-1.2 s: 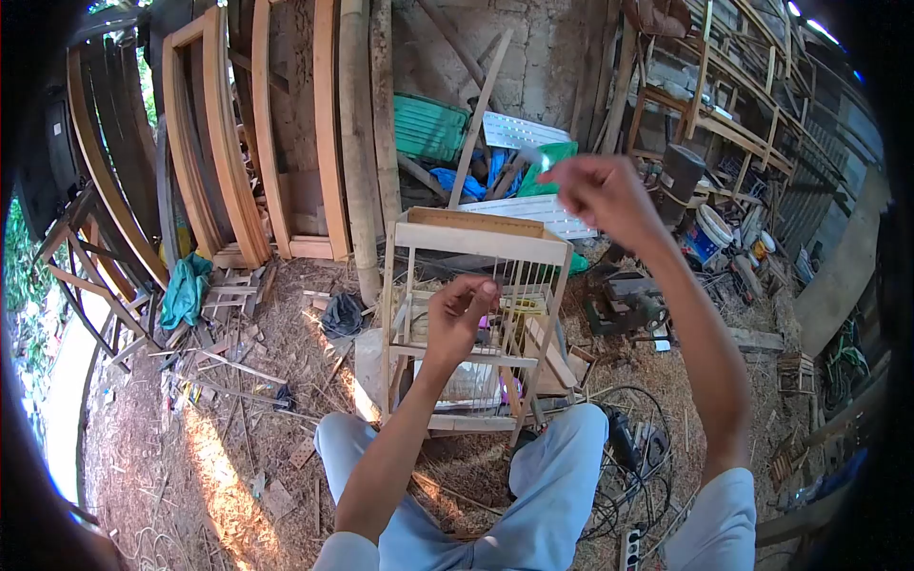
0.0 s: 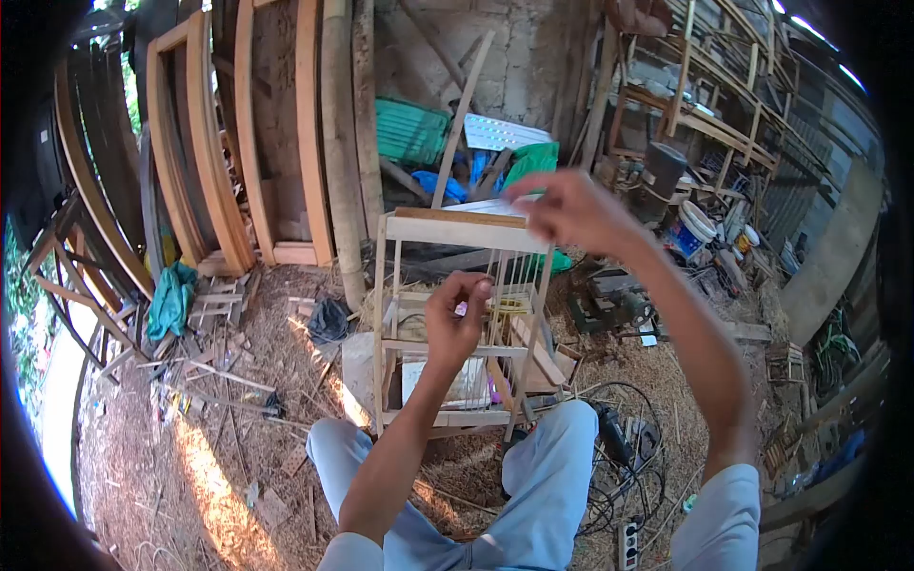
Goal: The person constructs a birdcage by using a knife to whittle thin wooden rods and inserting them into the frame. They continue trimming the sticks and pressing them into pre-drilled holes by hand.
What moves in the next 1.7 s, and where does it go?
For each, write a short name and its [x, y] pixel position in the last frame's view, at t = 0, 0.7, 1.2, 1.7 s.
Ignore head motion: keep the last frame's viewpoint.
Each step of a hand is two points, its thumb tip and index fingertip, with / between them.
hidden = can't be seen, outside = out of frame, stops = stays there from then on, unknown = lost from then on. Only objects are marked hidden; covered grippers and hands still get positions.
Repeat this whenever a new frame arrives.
small metal knife: [508, 207] [471, 260] [480, 259] [491, 233]
right hand: [521, 207]/[509, 201] [494, 257]/[494, 265] [499, 267]/[490, 254] [513, 223]/[509, 227]

